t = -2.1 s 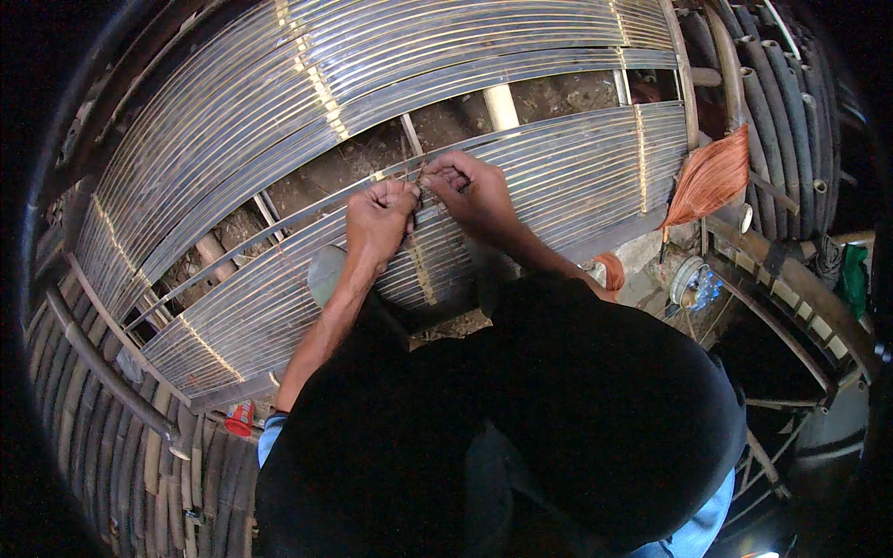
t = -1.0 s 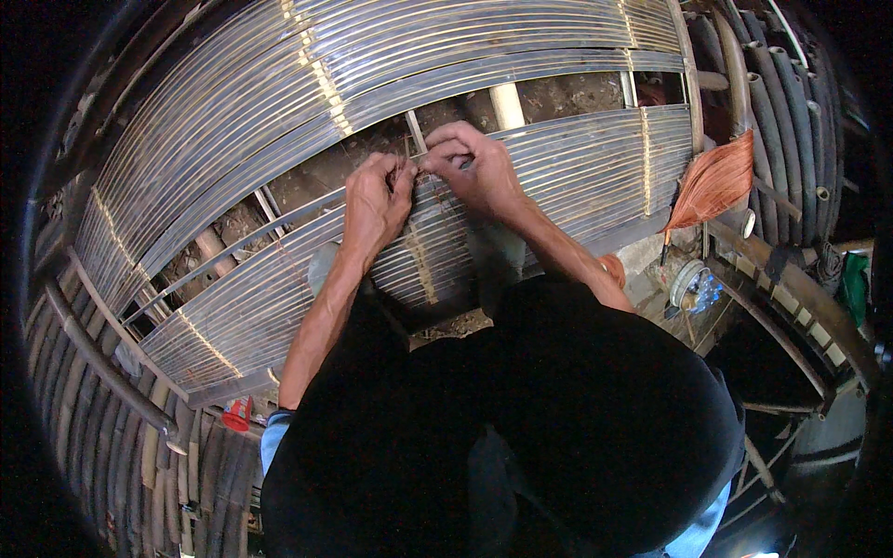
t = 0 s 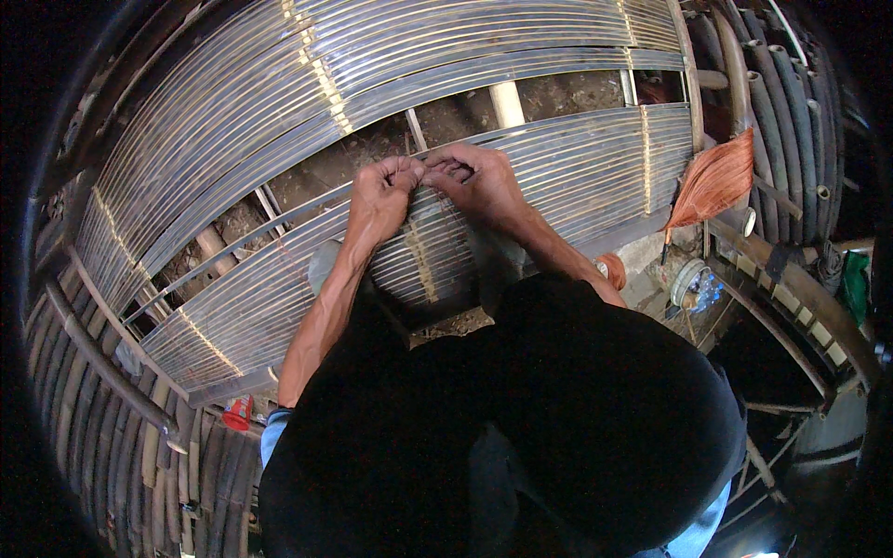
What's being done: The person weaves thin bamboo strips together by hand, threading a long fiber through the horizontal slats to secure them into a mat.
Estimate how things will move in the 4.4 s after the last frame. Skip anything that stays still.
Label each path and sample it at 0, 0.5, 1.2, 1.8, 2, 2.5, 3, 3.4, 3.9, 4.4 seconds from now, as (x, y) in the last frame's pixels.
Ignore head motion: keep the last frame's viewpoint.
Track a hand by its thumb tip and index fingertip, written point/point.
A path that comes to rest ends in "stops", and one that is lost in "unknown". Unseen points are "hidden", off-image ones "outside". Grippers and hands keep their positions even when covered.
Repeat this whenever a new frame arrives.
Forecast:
thin orange binding string: (286, 251) (286, 251) (286, 251) (355, 260) (388, 258) (376, 288) (374, 298) (287, 252) stops
left hand: (417, 169)/(420, 173) (419, 167)/(417, 171) (370, 181)/(343, 157) (358, 265)/(376, 265) (384, 257)/(395, 252) (380, 297)/(372, 328) (375, 304)/(367, 335) (276, 242)/(264, 263) (278, 239)/(275, 250) (291, 248)/(283, 258)
right hand: (430, 182)/(428, 164) (447, 176)/(447, 167) (463, 247)/(463, 239) (467, 130)/(459, 107) (423, 127)/(415, 114) (437, 154)/(441, 143) (404, 258)/(426, 234) (445, 271)/(457, 253) (310, 195)/(317, 181) (322, 197)/(326, 189)

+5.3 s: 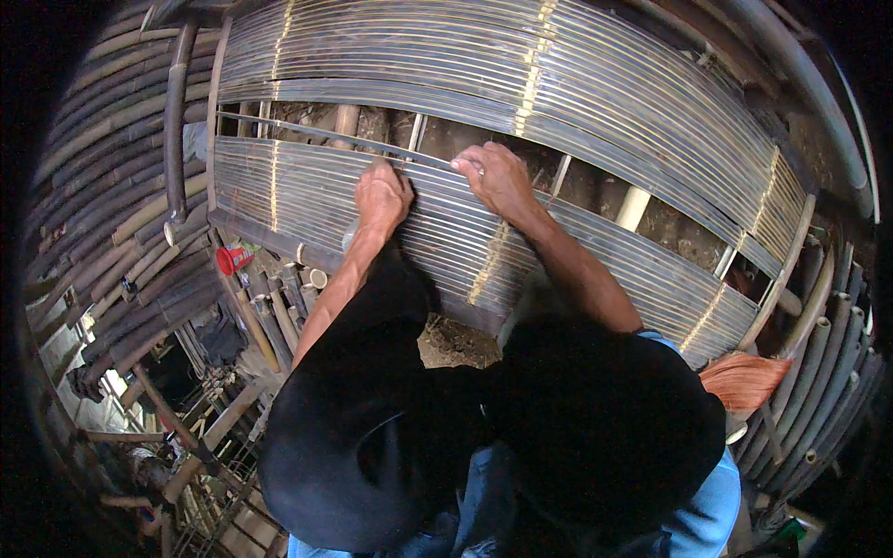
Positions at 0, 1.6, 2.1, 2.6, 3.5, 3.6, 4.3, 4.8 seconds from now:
long thin bamboo strip: (477, 176) (492, 175) (485, 180) (485, 180) (485, 180) (485, 180) (479, 187) (522, 200)
thin orange binding string: (405, 172) (414, 181) (425, 153) (426, 143) (413, 163) (413, 164) (439, 184) (433, 187)
left hand: (396, 169)/(386, 173) (134, 180)/(137, 162) (419, 137)/(418, 132) (385, 107)/(425, 59) (193, 278)/(192, 284) (193, 282)/(191, 286) (238, 117)/(228, 111) (328, 143)/(309, 137)
right hand: (455, 163)/(461, 161) (457, 151)/(460, 137) (439, 147)/(440, 146) (451, 149)/(442, 151) (443, 117)/(459, 117) (444, 119)/(462, 120) (435, 170)/(455, 176) (443, 165)/(463, 179)

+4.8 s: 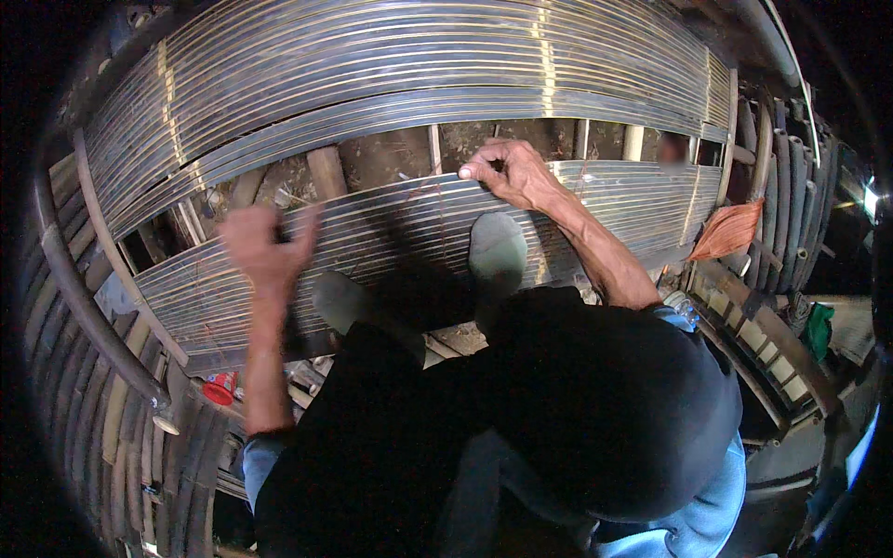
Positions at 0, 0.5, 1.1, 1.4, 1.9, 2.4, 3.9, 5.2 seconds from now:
long thin bamboo strip: (509, 166) (497, 163) (501, 163) (499, 162) (498, 164) (505, 165) (463, 188) (463, 188)
thin orange binding string: (440, 195) (429, 202) (322, 276) (429, 198) (396, 217) (298, 304) hidden (306, 317)
thin orange binding string: (199, 296) (199, 296) (199, 296) (199, 296) (199, 296) (199, 296) (217, 336) (193, 335)
left hand: (304, 209)/(275, 215) (405, 207)/(400, 204) (301, 301)/(307, 314) (385, 209)/(369, 208) (371, 205)/(361, 206) (249, 343)/(286, 365) (234, 378)/(224, 378) (184, 358)/(194, 360)
right hand: (463, 170)/(479, 174) (452, 172)/(430, 146) (450, 170)/(432, 166) (449, 172)/(433, 166) (447, 170)/(432, 165) (448, 169)/(433, 165) (289, 229)/(282, 205) (284, 230)/(297, 208)

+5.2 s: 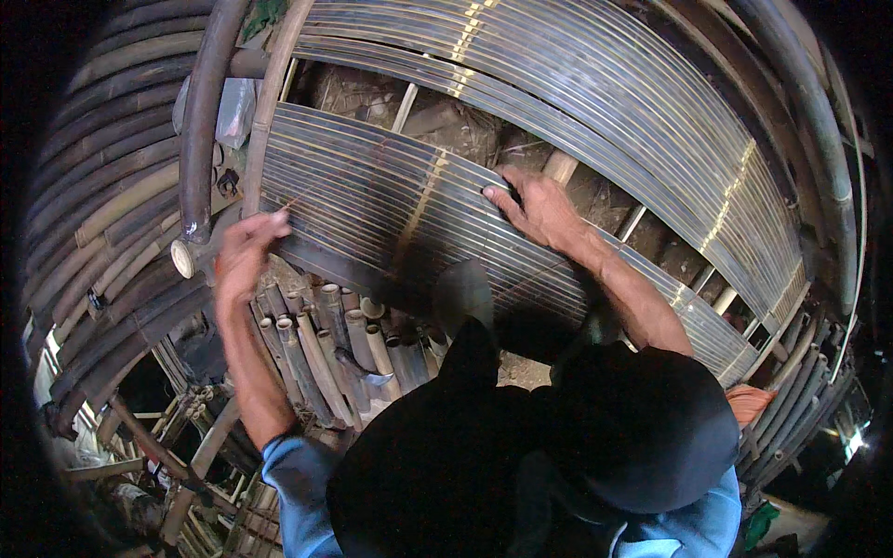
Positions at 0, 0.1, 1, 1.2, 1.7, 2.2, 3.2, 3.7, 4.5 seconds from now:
thin orange binding string: (290, 205) (262, 211) (394, 132) (395, 128) (392, 136) (413, 142) (501, 145) (424, 136) (396, 144)
left hand: (275, 216)/(279, 227) (223, 237)/(231, 243) (383, 109)/(392, 102) (388, 108)/(393, 100) (358, 129)/(357, 127) (358, 174)/(348, 133) (192, 124)/(154, 112) (370, 110)/(375, 108) (267, 279)/(251, 301)
right hand: (489, 191)/(499, 182) (486, 187)/(496, 182) (410, 129)/(404, 135) (404, 130)/(402, 133) (440, 139)/(431, 134) (498, 132)/(477, 135) (544, 128)/(527, 132) (499, 158)/(500, 157) (548, 112)/(537, 113)

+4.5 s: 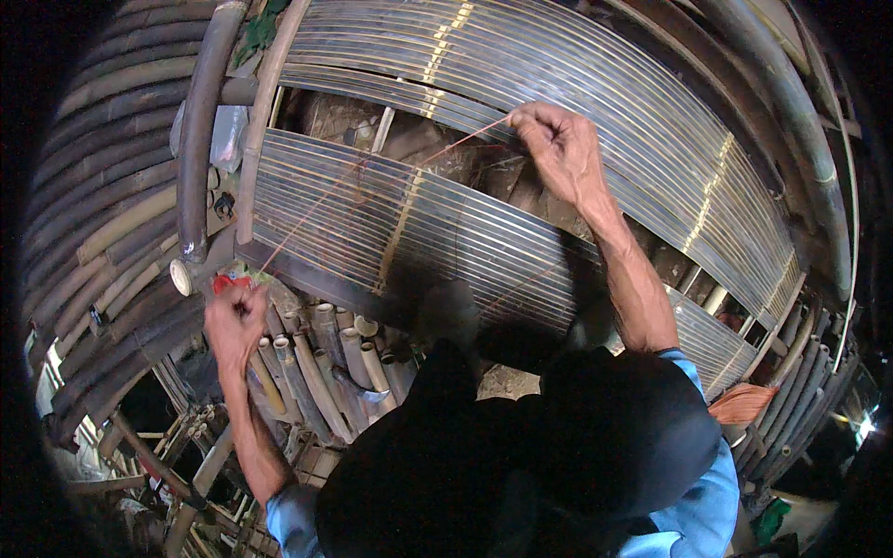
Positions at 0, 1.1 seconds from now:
thin orange binding string: (377, 162) (354, 182)
left hand: (260, 293)/(245, 314) (346, 225)/(326, 224)
right hand: (518, 123)/(509, 126) (487, 193)/(487, 187)

